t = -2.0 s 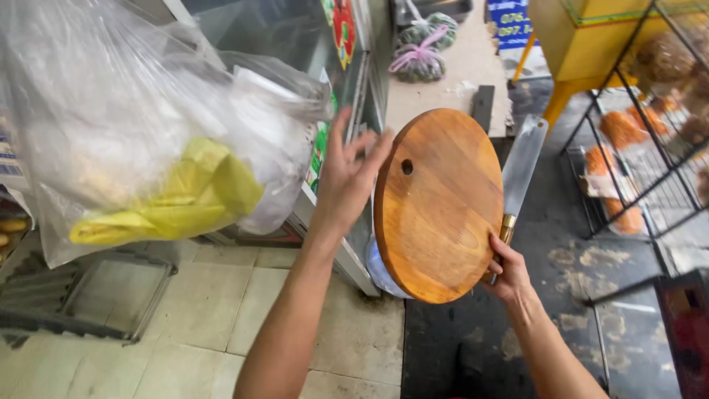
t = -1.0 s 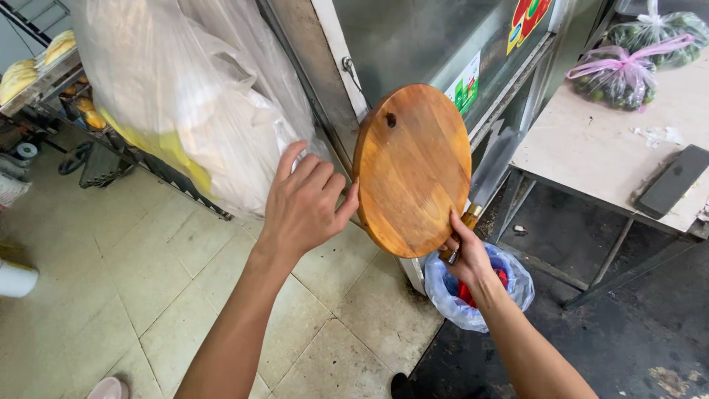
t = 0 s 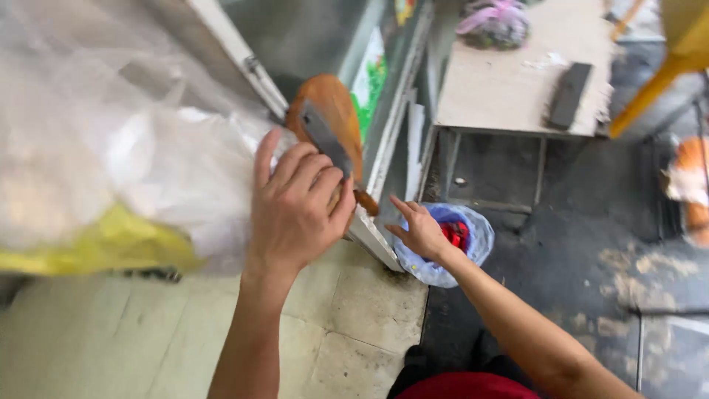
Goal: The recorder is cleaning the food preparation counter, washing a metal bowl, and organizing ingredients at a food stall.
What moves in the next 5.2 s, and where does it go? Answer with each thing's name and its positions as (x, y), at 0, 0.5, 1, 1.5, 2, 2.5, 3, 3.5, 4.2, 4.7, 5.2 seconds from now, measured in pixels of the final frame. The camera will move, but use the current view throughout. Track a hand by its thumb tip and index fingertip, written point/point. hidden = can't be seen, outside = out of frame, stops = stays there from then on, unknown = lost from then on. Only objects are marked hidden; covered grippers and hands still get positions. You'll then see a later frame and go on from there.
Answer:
left hand: (347, 183)/(337, 184) (542, 333)/(553, 338) outside unknown
right hand: (388, 222)/(392, 196) outside unknown

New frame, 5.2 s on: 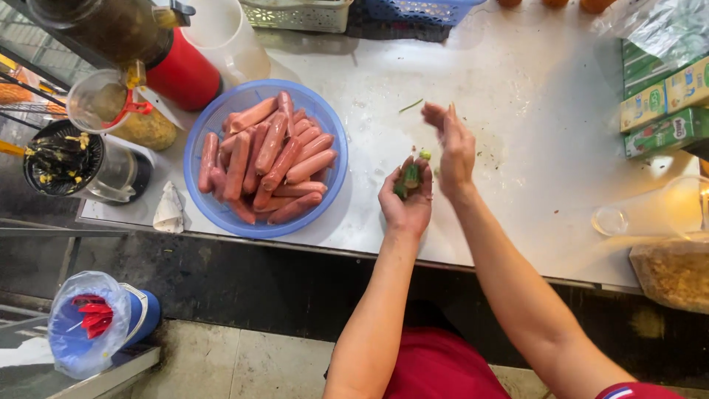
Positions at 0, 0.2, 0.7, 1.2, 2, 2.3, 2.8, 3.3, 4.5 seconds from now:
handful of green lime scraps: (409, 178) (391, 217) (403, 279) (359, 303) (63, 365) outside hidden hidden hidden
left hand: (397, 171)/(410, 159) (378, 208)/(389, 197) (394, 272)/(405, 270) (345, 295)/(349, 291) outside outside outside (190, 356)/(201, 347) (139, 394)/(153, 380)
right hand: (452, 111)/(428, 107) (426, 145)/(429, 130) (399, 220)/(396, 207) (351, 321)/(344, 303) (43, 355)/(31, 364) outside (121, 310)/(125, 310) (275, 328)/(278, 324) (87, 357)/(94, 342)

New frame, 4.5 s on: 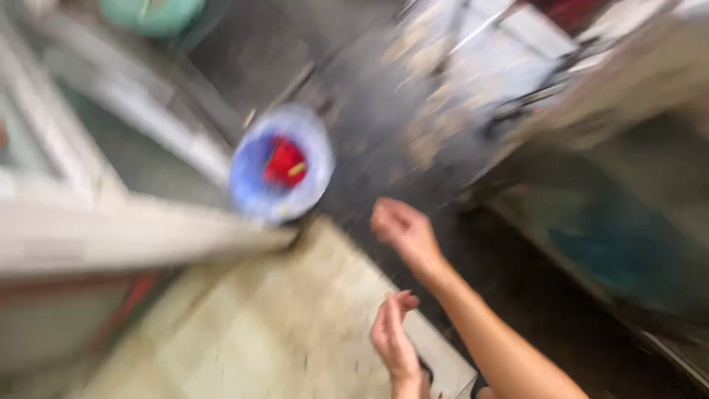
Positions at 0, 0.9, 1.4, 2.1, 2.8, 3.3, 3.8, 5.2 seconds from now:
left hand: (389, 302)/(405, 296) outside outside outside outside unknown

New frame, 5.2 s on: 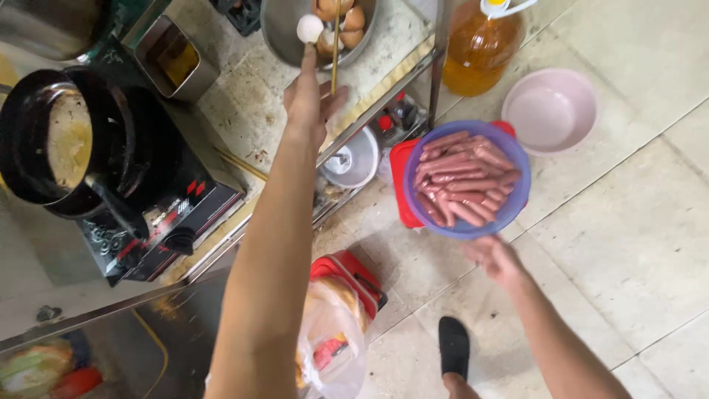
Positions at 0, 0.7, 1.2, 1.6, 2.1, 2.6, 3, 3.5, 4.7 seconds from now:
round steel bowl: (319, 20) (288, 258) outside outside outside hidden hidden hidden hidden
broken eggshells: (331, 24) (306, 249) outside outside outside outside outside hidden hidden
wooden chopsticks: (336, 50) (352, 227) hidden hidden hidden hidden hidden hidden hidden
left hand: (310, 57)/(321, 73) (334, 288)/(315, 277) outside outside outside outside outside unknown
right hand: (480, 237)/(470, 235) (362, 288)/(362, 289) (276, 248)/(278, 237) outside outside outside outside unknown

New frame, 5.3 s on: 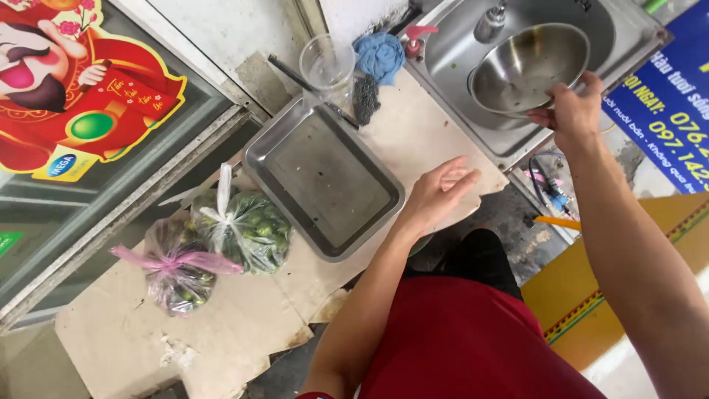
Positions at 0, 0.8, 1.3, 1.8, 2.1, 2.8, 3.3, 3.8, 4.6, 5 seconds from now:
round steel bowl: (530, 70) (505, 62) (525, 57) (483, 64) (467, 70) (493, 65) (497, 67) (490, 72) (496, 35) (491, 46)
blue dishcloth: (379, 57) (379, 57) (379, 57) (383, 70) (486, 77) hidden hidden hidden (481, 106) (479, 107)
steel wool scourer: (364, 99) (364, 99) (364, 99) (372, 103) (432, 113) (451, 88) (406, 74) (358, 91) stops
flexible metal faucet: (493, 18) outside outside stops
left hand: (477, 174)/(466, 156) (523, 41)/(514, 13) (465, 110)/(450, 108) (454, 97)/(446, 98) (450, 106)/(450, 108) (476, 67)/(440, 92) (435, 57)/(421, 70) (461, 97)/(440, 109) (467, 84)/(443, 82) (462, 80)/(439, 93)
right hand: (554, 88)/(582, 66) outside (532, 61)/(514, 39) (412, 75)/(392, 64) (504, 77)/(489, 65) (470, 102)/(456, 87) (498, 97)/(477, 86) (505, 90)/(499, 84) (500, 87)/(499, 87) (505, 93)/(484, 87)

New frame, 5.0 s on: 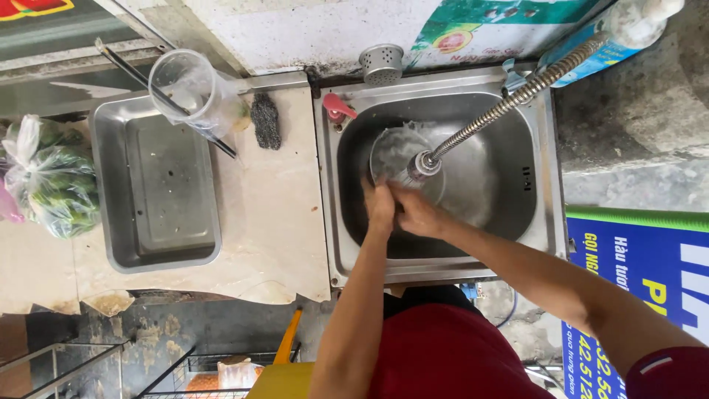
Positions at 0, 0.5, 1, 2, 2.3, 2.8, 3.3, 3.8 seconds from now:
round steel bowl: (405, 166) (399, 162) (408, 182) (362, 172) (280, 220) outside (235, 272) hidden
blue dishcloth: (401, 196) (395, 196) (442, 126) (456, 155) (462, 151) stops
clear plastic cup: (194, 93) (194, 93) (194, 93) (194, 93) (194, 93) (194, 93) (194, 93) (200, 80)
left hand: (381, 170)/(362, 164) (378, 157)/(359, 150) (378, 189)/(371, 175) (359, 199)/(377, 145) (291, 228)/(321, 190) outside (267, 251)/(265, 235) (237, 287)/(230, 282)
right hand: (402, 212)/(390, 193) (410, 215)/(387, 198) (462, 156)/(449, 147) (458, 162)/(452, 140) (485, 77)/(489, 57) unknown

